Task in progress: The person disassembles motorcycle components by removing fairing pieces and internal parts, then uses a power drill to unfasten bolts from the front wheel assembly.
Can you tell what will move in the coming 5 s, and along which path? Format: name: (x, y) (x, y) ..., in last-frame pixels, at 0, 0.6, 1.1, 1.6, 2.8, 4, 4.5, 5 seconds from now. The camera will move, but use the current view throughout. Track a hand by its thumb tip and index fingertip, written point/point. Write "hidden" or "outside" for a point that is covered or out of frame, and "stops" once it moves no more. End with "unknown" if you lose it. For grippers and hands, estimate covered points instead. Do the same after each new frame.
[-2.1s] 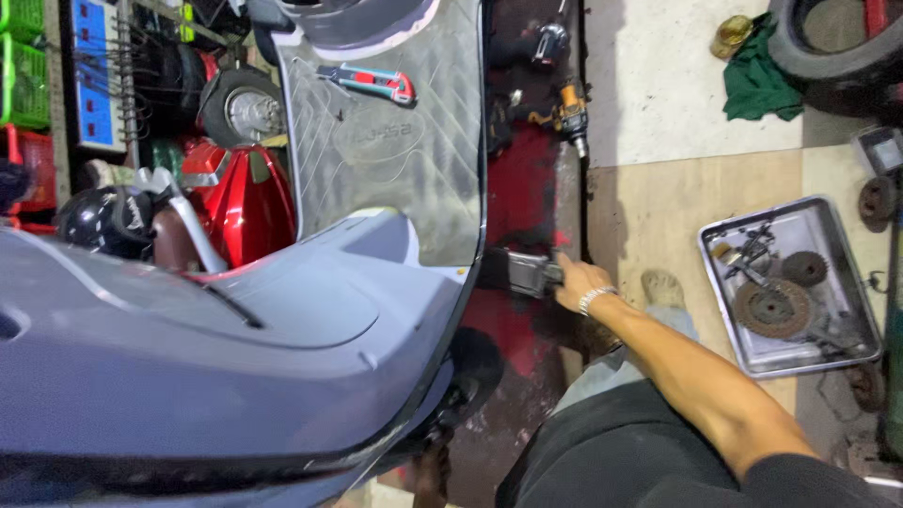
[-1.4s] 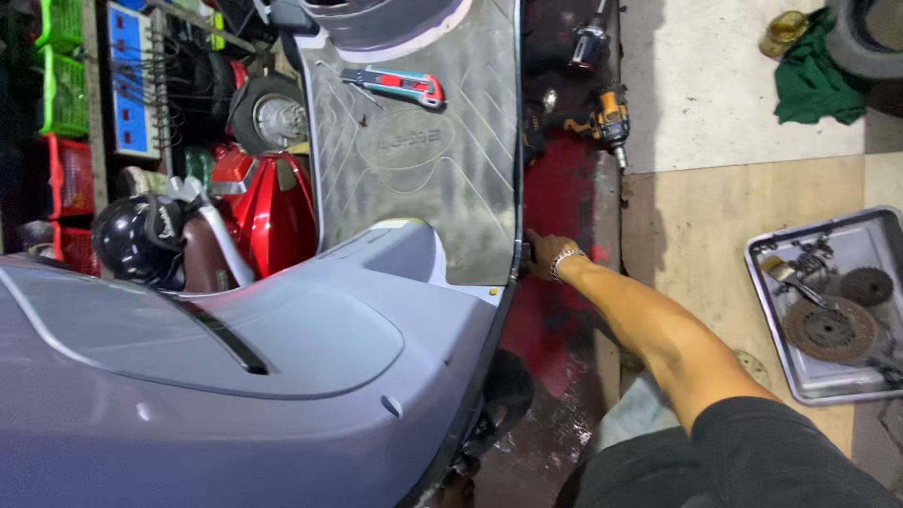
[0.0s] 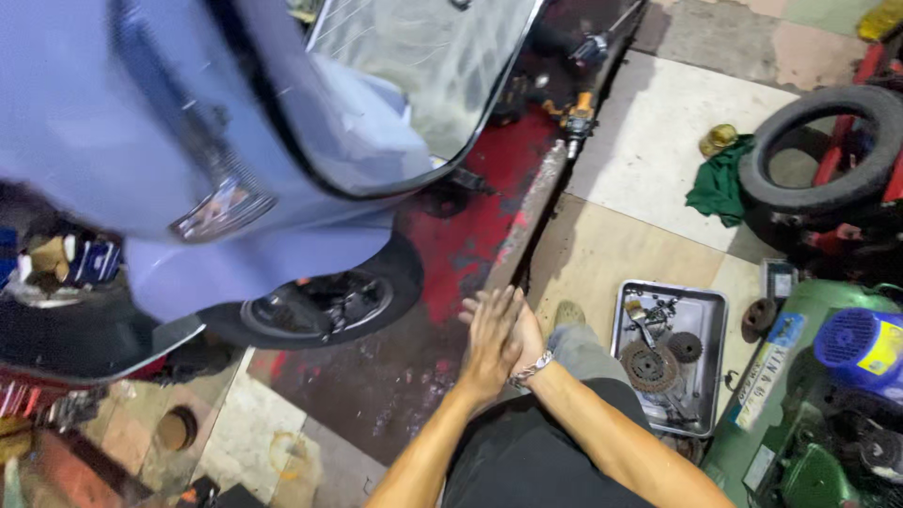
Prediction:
orange and black cordless impact wrench: (578, 119) (567, 124) (566, 154) (489, 468) (436, 448) (759, 204) (817, 50) (860, 51)
silver socket: (573, 148) hidden hidden (446, 456) (426, 371) (716, 173) (775, 79) (776, 54)
left hand: (514, 336)/(516, 299) (592, 132)/(546, 152) (573, 171)/(559, 187) (438, 423)/(456, 438) (366, 389)/(366, 386) (634, 50)/(624, 42) outside outside
right hand: (519, 286)/(481, 291) (673, 287)/(661, 291) (631, 197)/(654, 148) (497, 484)/(481, 459) (413, 444)/(421, 428) (704, 205)/(707, 208) (736, 58)/(743, 61) (750, 75)/(764, 60)

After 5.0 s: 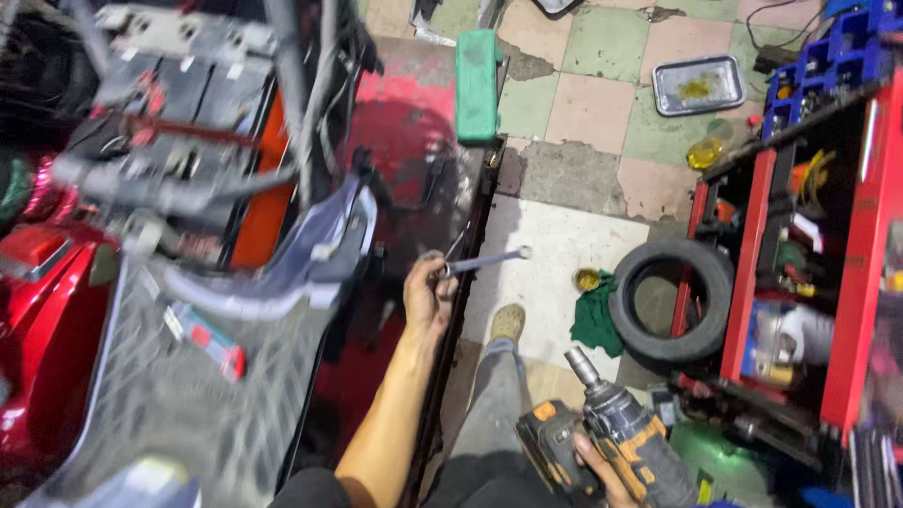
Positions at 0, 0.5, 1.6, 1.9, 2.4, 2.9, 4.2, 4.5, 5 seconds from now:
orange and black cordless impact wrench: (632, 440) outside outside outside outside outside outside outside outside
silver ring spanner: (480, 262) outside outside outside outside outside outside outside outside
silver socket: (581, 367) outside outside outside outside outside outside outside outside
left hand: (436, 260)/(438, 257) outside outside outside outside outside outside outside outside
right hand: (553, 417)/(568, 384) outside outside outside outside outside outside outside outside

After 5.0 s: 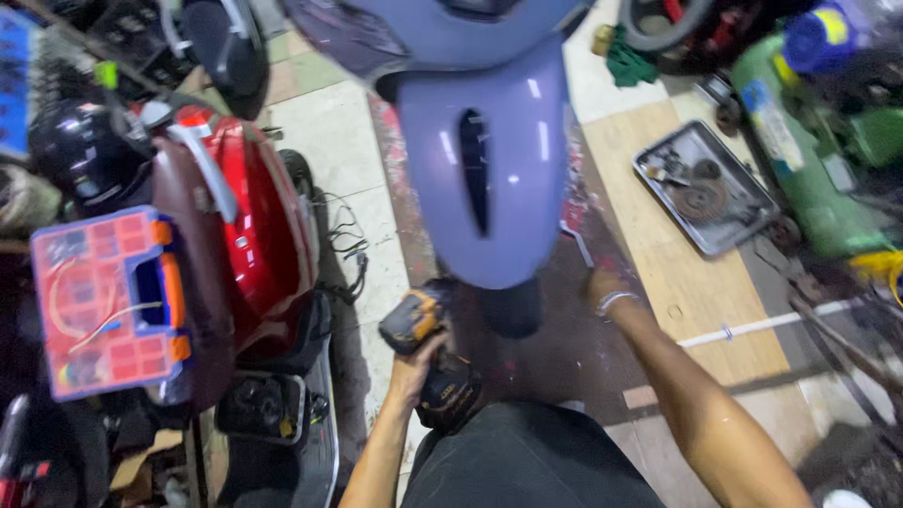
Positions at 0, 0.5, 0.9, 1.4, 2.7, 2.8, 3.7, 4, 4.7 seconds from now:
orange and black cordless impact wrench: (415, 317) (407, 293) (421, 272) (421, 266) (429, 271) (424, 273) (420, 267) (415, 286) (463, 382)
silver ring spanner: (586, 254) (658, 265) (657, 274) (649, 287) (649, 287) (643, 286) (649, 287) (636, 286) (614, 283)
silver socket: (440, 271) (452, 268) (465, 251) (464, 249) (470, 250) (466, 252) (466, 249) (460, 264) hidden
left hand: (444, 335)/(440, 329) (430, 311)/(428, 312) (438, 284)/(443, 295) (433, 264)/(437, 283) (448, 290)/(452, 290) (449, 291)/(453, 289) (439, 289)/(444, 289) (436, 305)/(438, 307) (505, 382)/(498, 352)
right hand: (588, 290)/(598, 283) (612, 235)/(626, 236) (618, 243)/(625, 251) (610, 267)/(619, 258) (614, 258)/(629, 265) (610, 258)/(626, 266) (611, 269)/(622, 270) (593, 263)/(607, 263) (608, 319)/(612, 315)

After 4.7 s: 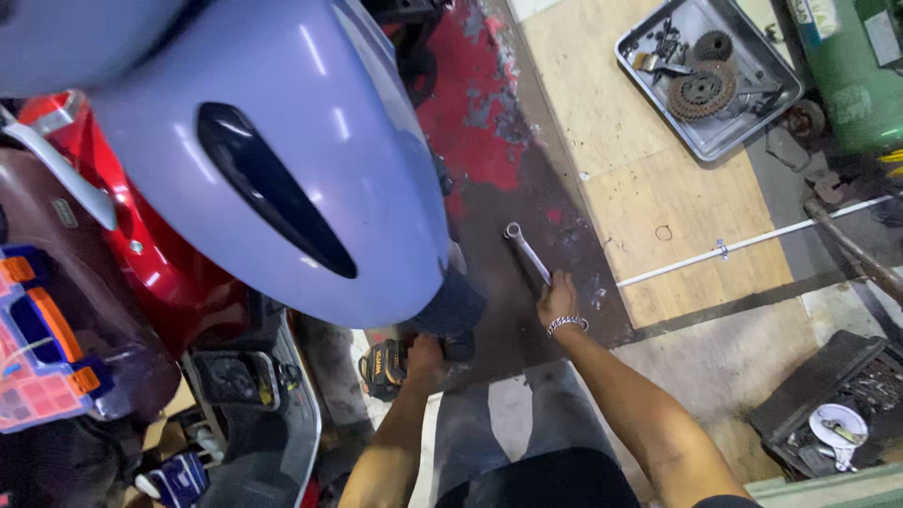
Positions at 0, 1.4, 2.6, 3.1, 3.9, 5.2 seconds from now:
orange and black cordless impact wrench: (395, 367) (630, 241) outside outside outside outside
silver ring spanner: (533, 261) (542, 240) hidden hidden (542, 233) (542, 233)
silver socket: hidden (571, 208) hidden hidden hidden outside
left hand: (442, 361)/(433, 330) (559, 192)/(572, 202) outside outside outside outside
right hand: (548, 285)/(553, 279) (638, 251)/(624, 213) outside outside outside outside

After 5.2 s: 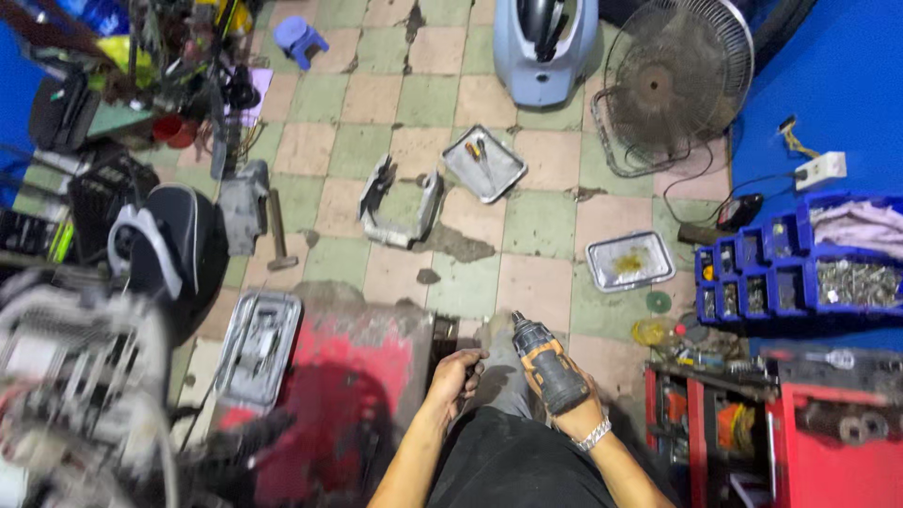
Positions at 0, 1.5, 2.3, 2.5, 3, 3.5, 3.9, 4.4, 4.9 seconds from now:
orange and black cordless impact wrench: (549, 367) (555, 131) (530, 192) (510, 259) (458, 497) outside outside outside outside
silver socket: (470, 371) (477, 175) hidden hidden hidden outside outside outside hidden
left hand: (473, 359)/(483, 359) (479, 162)/(488, 162) (469, 244)/(463, 252) (468, 358)/(471, 362) outside outside outside outside outside
right hand: (532, 382)/(541, 365) (542, 143)/(543, 123) (532, 216)/(516, 212) (524, 277)/(506, 283) (481, 493)/outside outside outside outside outside

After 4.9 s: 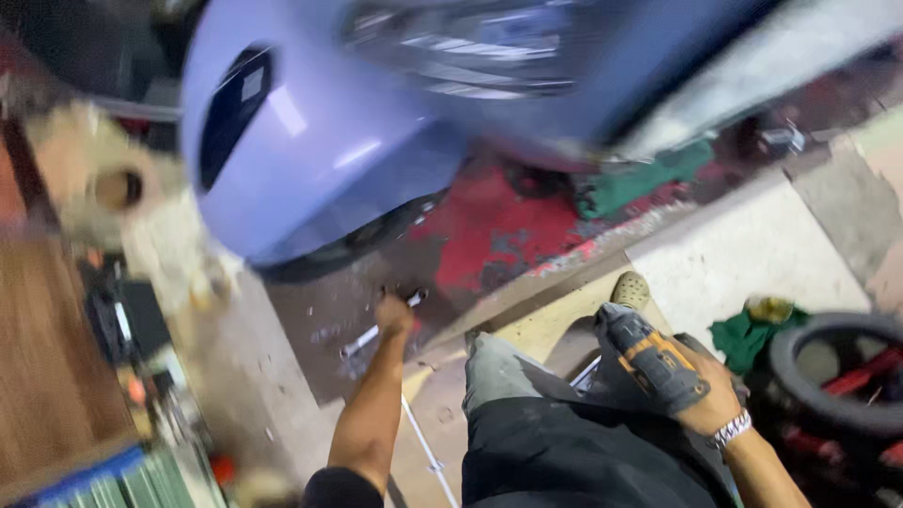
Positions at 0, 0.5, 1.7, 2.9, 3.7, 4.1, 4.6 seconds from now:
orange and black cordless impact wrench: (652, 360) (720, 348) (822, 280) (821, 318) (509, 328) (481, 288) (475, 283)
long black socket: hidden hidden (606, 199) (724, 231) (460, 254) (435, 227) (430, 229)
left hand: (409, 303)/(401, 286) (610, 230)/(603, 201) (617, 209)/(598, 180) (742, 263)/(702, 208) (458, 271)/(445, 254) (402, 227)/(374, 185) (403, 222)/(383, 188)
right hand: (652, 378)/(654, 342) (712, 354)/(721, 335) (814, 293)/(812, 267) (805, 328)/(796, 299) (482, 337)/(491, 320) (450, 299)/(444, 294) (449, 300)/(445, 298)

